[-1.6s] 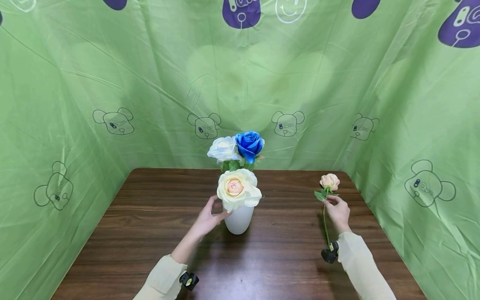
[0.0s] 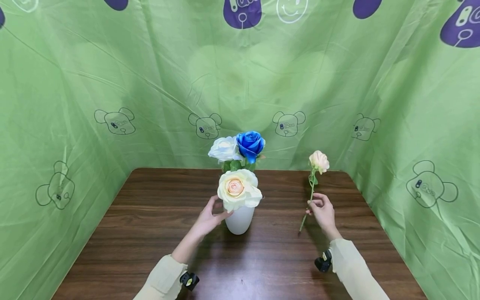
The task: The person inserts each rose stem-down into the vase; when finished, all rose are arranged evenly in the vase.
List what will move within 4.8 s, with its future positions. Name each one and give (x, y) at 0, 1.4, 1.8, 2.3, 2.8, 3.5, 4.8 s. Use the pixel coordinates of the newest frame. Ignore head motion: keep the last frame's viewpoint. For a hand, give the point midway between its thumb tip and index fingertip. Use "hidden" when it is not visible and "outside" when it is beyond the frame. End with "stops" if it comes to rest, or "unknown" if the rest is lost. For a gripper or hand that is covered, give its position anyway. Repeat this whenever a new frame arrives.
peach rose: (317, 166) (316, 105) (293, 103) (263, 120) (281, 140) (272, 151) (266, 169)
right hand: (311, 199) (277, 155) (263, 161) (254, 176) (256, 180) (263, 165) (255, 176)

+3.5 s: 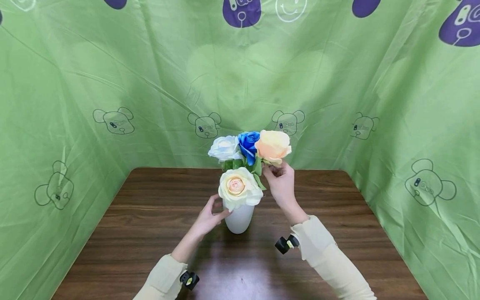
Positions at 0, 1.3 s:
peach rose: (272, 150) (266, 168)
right hand: (263, 164) (255, 175)

